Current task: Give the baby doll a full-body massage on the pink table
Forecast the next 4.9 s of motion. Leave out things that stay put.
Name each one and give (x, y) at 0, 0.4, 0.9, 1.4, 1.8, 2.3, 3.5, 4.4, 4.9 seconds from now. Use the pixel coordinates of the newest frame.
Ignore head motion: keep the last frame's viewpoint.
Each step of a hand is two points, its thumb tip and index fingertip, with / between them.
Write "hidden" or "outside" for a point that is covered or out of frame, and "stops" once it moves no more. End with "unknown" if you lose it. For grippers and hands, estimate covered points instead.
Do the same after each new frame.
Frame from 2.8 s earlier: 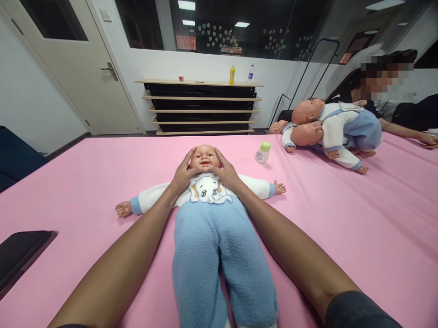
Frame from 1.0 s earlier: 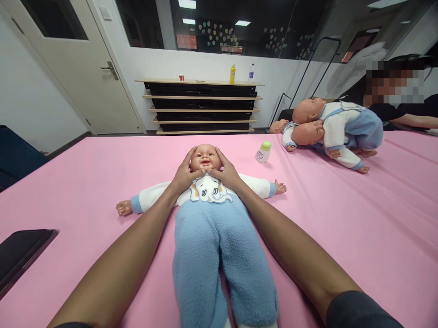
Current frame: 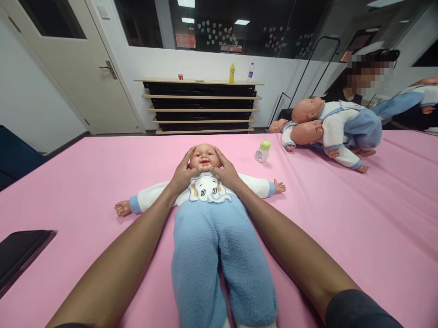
left hand: (200, 169)/(196, 147) (205, 172)/(196, 147) (202, 168)/(196, 147) (196, 166)/(195, 148) (202, 168)/(196, 147) (205, 170)/(196, 146) (204, 168)/(195, 146) (194, 158)/(196, 147) (203, 167)/(195, 146)
right hand: (212, 168)/(216, 147) (208, 170)/(216, 147) (210, 167)/(216, 146) (214, 164)/(216, 146) (208, 167)/(216, 146) (208, 168)/(216, 147) (208, 168)/(217, 146) (215, 158)/(216, 146) (209, 167)/(217, 146)

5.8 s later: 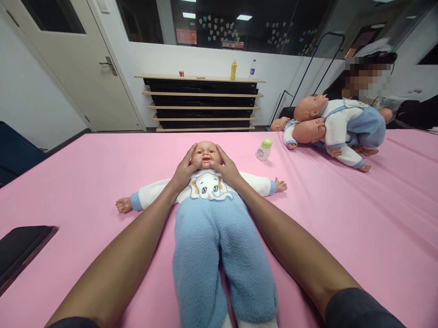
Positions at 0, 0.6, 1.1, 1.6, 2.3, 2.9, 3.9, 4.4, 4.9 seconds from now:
left hand: (201, 160)/(196, 144) (194, 155)/(196, 144) (197, 157)/(197, 144) (204, 165)/(196, 144) (199, 160)/(196, 144) (199, 159)/(196, 144) (206, 168)/(196, 144) (205, 166)/(196, 144) (204, 165)/(196, 144)

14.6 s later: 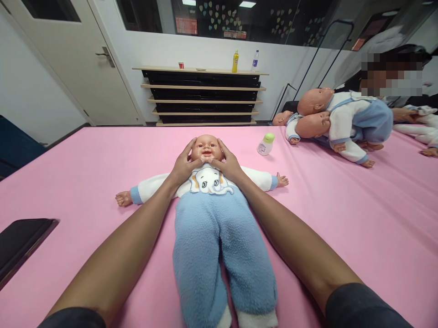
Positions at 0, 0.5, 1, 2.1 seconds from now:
left hand: (204, 161)/(196, 138) (205, 162)/(196, 138) (195, 156)/(196, 139) (154, 196)/(154, 180)
right hand: (211, 160)/(219, 138) (211, 160)/(219, 138) (218, 155)/(220, 139) (257, 186)/(260, 172)

